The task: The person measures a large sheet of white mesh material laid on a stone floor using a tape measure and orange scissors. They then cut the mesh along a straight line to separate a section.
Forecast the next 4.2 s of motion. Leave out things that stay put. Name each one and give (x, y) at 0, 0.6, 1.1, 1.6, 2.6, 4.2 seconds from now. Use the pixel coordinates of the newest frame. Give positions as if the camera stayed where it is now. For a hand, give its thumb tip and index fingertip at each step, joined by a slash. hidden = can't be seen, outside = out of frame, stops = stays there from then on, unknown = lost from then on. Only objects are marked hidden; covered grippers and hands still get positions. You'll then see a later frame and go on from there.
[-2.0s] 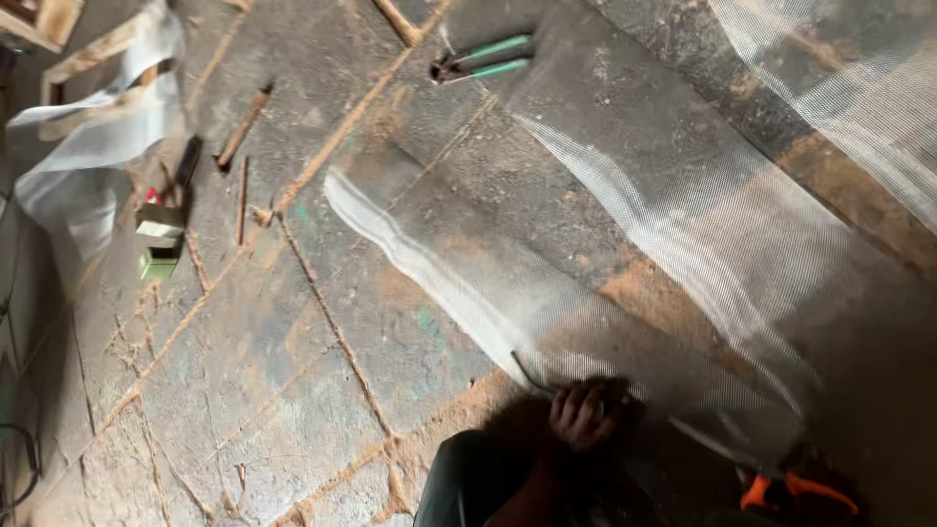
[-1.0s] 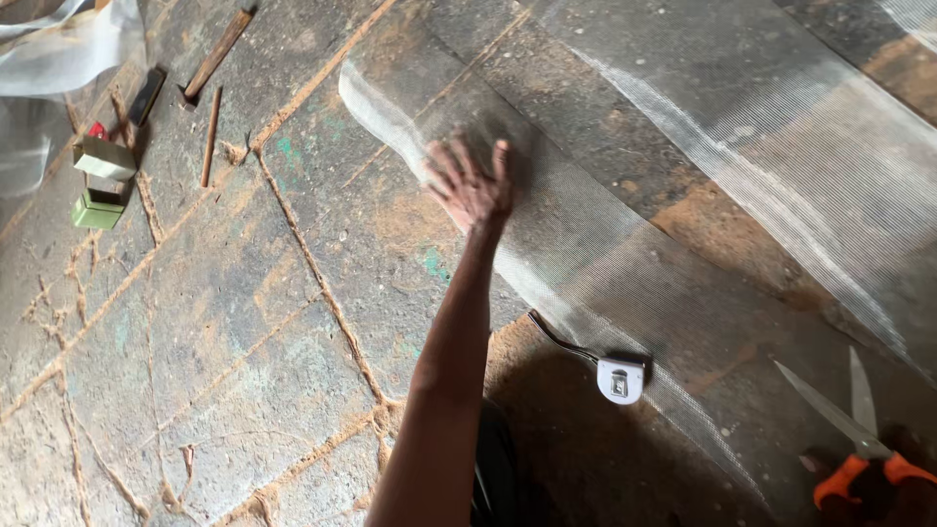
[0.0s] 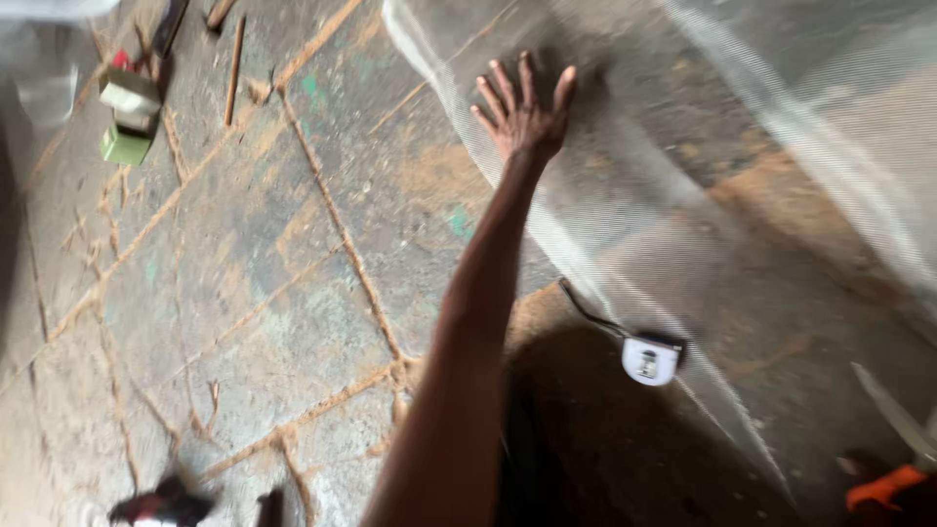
white and blue tape measure: (650, 360) (638, 360) (731, 517) outside outside hidden
left hand: (578, 73)/(520, 44) (668, 411)/(672, 348) outside outside outside (554, 191)/(556, 197)

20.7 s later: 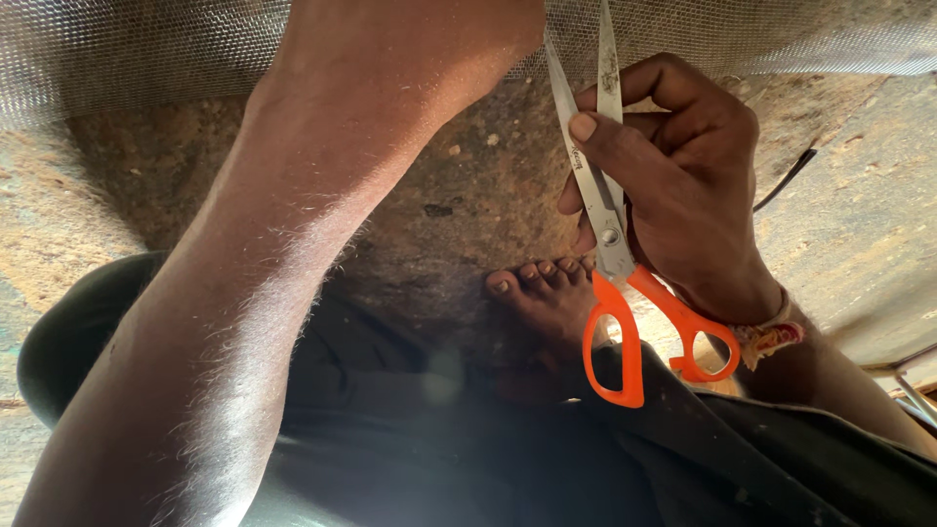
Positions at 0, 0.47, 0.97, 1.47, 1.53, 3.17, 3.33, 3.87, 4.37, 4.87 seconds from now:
orange-handled scissors: (611, 239) (608, 243) (607, 244) (603, 250) (603, 251) (604, 258) stops
left hand: outside/(481, 10) outside/(479, 22) outside/(481, 19) outside/(468, 20) outside/(470, 20) outside/(474, 20) outside/(473, 21) outside/(468, 19) outside/(476, 28) (463, 2)/(475, 34)
right hand: (584, 117)/(585, 120) (583, 123)/(582, 128) (579, 127)/(580, 129) (579, 137)/(577, 141) (578, 137)/(577, 141) (578, 148)/(582, 152) (575, 148)/(580, 155) (576, 146)/(581, 153) (576, 145)/(578, 149) (571, 152)/(576, 157)

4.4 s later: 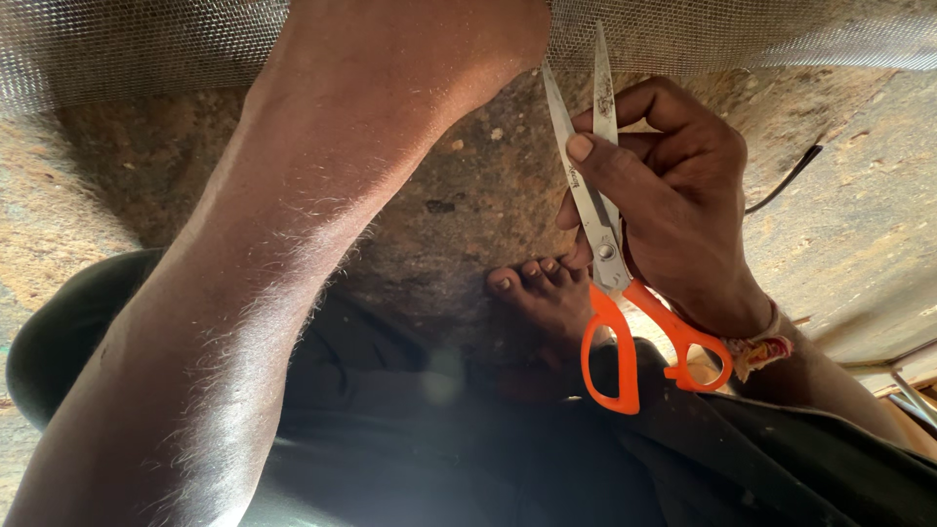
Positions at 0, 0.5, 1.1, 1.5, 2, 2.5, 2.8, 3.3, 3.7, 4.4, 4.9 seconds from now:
orange-handled scissors: (606, 252) (605, 256) (605, 258) (603, 260) (603, 263) (604, 263) (603, 265) (605, 263) (594, 262) (642, 200) (739, 122)
left hand: outside/(481, 18) outside/(481, 25) outside/(478, 21) outside/(479, 26) outside/(471, 27) outside/(482, 18) outside/(477, 26) outside/(476, 24) (521, 6)/outside (722, 43)/(658, 85) outside
right hand: (583, 140)/(585, 144) (578, 147)/(582, 152) (582, 150)/(584, 154) (576, 153)/(581, 160) (578, 156)/(581, 159) (579, 157)/(582, 161) (578, 160)/(581, 163) (581, 159)/(584, 163) (576, 166)/(580, 165) (668, 130)/(740, 66) (646, 208)/(738, 144)

